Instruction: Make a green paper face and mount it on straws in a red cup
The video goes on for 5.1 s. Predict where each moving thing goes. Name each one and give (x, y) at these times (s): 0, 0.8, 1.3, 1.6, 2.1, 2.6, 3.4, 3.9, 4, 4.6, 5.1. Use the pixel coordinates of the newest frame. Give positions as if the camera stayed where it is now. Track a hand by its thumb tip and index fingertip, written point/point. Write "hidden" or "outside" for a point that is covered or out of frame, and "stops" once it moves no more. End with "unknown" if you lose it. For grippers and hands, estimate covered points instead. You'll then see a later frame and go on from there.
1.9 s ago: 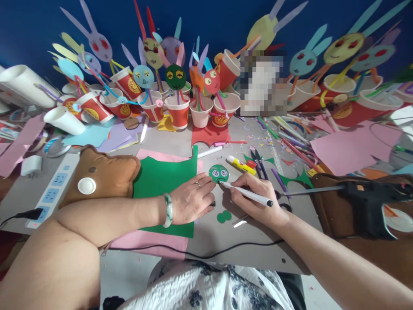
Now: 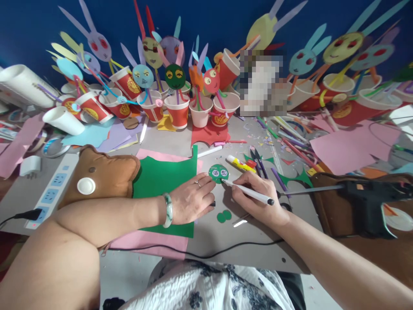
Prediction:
white marker pen with black end: (250, 192) (250, 193) (249, 193) (252, 192) (253, 191) (251, 191) (249, 193) (251, 193) (251, 191) (257, 190) (260, 185)
right hand: (235, 185)/(238, 189) (235, 186)/(237, 189) (234, 186)/(237, 189) (236, 185)/(239, 188) (238, 184)/(241, 188) (236, 185)/(239, 188) (233, 186)/(236, 189) (235, 185)/(238, 188) (237, 185)/(240, 188) (242, 183)/(243, 186) (243, 177)/(248, 174)

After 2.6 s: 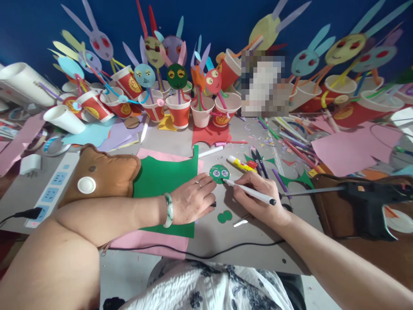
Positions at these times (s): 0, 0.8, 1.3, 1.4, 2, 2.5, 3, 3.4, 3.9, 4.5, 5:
white marker pen with black end: (252, 192) (249, 194) (252, 194) (252, 191) (258, 191) (261, 185) (261, 185) (258, 187) (258, 187) (258, 187) (249, 188)
right hand: (237, 185)/(239, 188) (234, 187)/(237, 189) (236, 186)/(239, 189) (238, 185)/(241, 189) (243, 184)/(244, 186) (244, 178)/(249, 174) (243, 177)/(247, 175) (242, 178)/(246, 176) (242, 179)/(245, 176) (241, 180)/(244, 177) (236, 184)/(238, 179)

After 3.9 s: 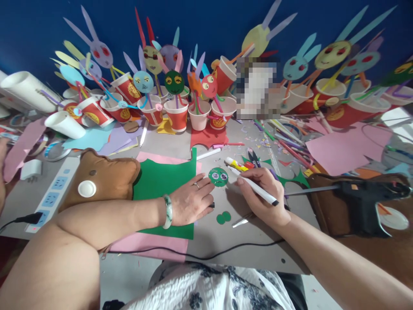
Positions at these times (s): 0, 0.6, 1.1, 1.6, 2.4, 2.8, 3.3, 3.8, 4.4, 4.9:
white marker pen with black end: (256, 187) (255, 187) (247, 189) (242, 188) (240, 188) (245, 186) (244, 187) (249, 187) (254, 184) (254, 183)
right hand: (240, 179)/(243, 176) (239, 180)/(242, 178) (234, 184)/(236, 180) (231, 185)/(230, 183) (229, 186)/(228, 183) (232, 184)/(231, 182) (231, 184)/(231, 184) (235, 183)/(234, 182) (243, 180)/(243, 183) (242, 181)/(242, 183)

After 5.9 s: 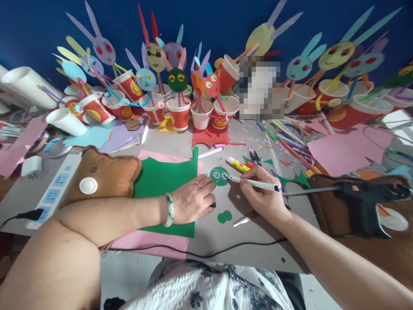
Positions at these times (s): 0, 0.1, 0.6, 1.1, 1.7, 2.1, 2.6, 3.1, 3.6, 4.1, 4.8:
white marker pen with black end: (256, 183) (255, 184) (253, 183) (253, 186) (254, 184) (260, 183) (253, 184) (246, 194) (244, 194) (226, 205) (224, 222)
left hand: (215, 208)/(209, 201) (215, 208)/(209, 200) (215, 208)/(209, 200) (214, 209)/(210, 200) (214, 209)/(209, 201) (214, 209)/(209, 202) (215, 202)/(210, 199) (215, 202)/(211, 199) (218, 204)/(211, 198) (211, 204)/(198, 207) (218, 223)/(204, 218)
right hand: (244, 181)/(244, 183) (244, 181)/(244, 183) (243, 180)/(243, 182) (241, 181)/(242, 183) (243, 181)/(244, 183) (244, 176)/(246, 175) (246, 181)/(247, 184) (240, 193)/(240, 195) (239, 198)/(235, 193) (227, 211)/(220, 208) (220, 226)/(219, 224)

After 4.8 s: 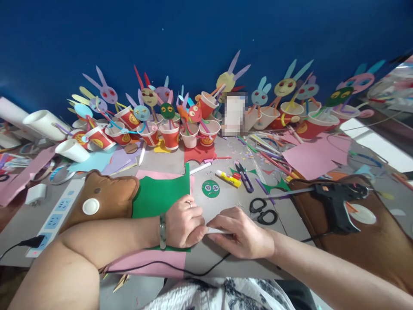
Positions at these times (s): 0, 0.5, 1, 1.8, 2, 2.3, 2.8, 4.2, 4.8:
white marker pen with black end: (217, 231) (216, 233) (232, 201) (251, 165) (246, 157) (232, 163) stops
black marker cap: hidden hidden hidden (243, 157) (239, 151) (221, 154) stops
left hand: (208, 229)/(198, 229) (205, 230)/(198, 234) (206, 220)/(213, 208) (206, 217)/(206, 219) (206, 218)/(205, 220) (207, 220)/(206, 222) (208, 216)/(208, 222) (208, 220)/(208, 224) (207, 220)/(207, 225)
right hand: (211, 234)/(211, 233) (206, 241)/(210, 238) outside/(390, 218) (259, 171)/(252, 159) (251, 163)/(245, 155) (242, 158)/(242, 152) (280, 143)/(277, 142) (270, 145)/(267, 146) (267, 145)/(267, 145)

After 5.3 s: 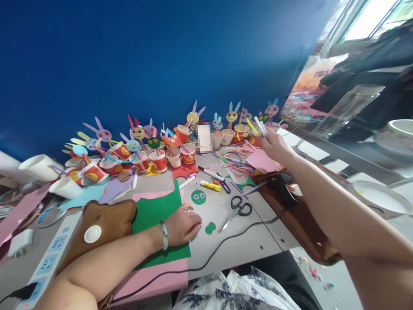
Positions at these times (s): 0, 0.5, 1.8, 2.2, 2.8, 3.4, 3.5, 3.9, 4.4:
black hot glue gun: (281, 181) (281, 181) (282, 179) (249, 177) (244, 188) stops
brown bear-shaped hot water bag: (303, 220) (303, 220) (303, 220) (303, 220) (303, 212) (300, 222) (294, 211) stops
bunch of wrapped straws: (257, 128) (304, 161) (266, 178) (248, 180) (298, 164) (288, 168) (268, 157) (202, 204) (197, 203)
left hand: (199, 225)/(199, 229) (199, 223)/(200, 227) (199, 222)/(200, 227) (199, 223)/(200, 227) (199, 222)/(199, 227) (199, 223)/(199, 228) (199, 224)/(199, 228) (194, 202)/(200, 201) (185, 187)/(189, 194)
right hand: (259, 136)/(257, 140) (309, 171)/(309, 171) (273, 189)/(279, 191) (257, 189)/(258, 189) (298, 169)/(302, 176) (290, 172)/(294, 177) (269, 171)/(272, 176) (199, 203)/(204, 213) (199, 202)/(193, 213)

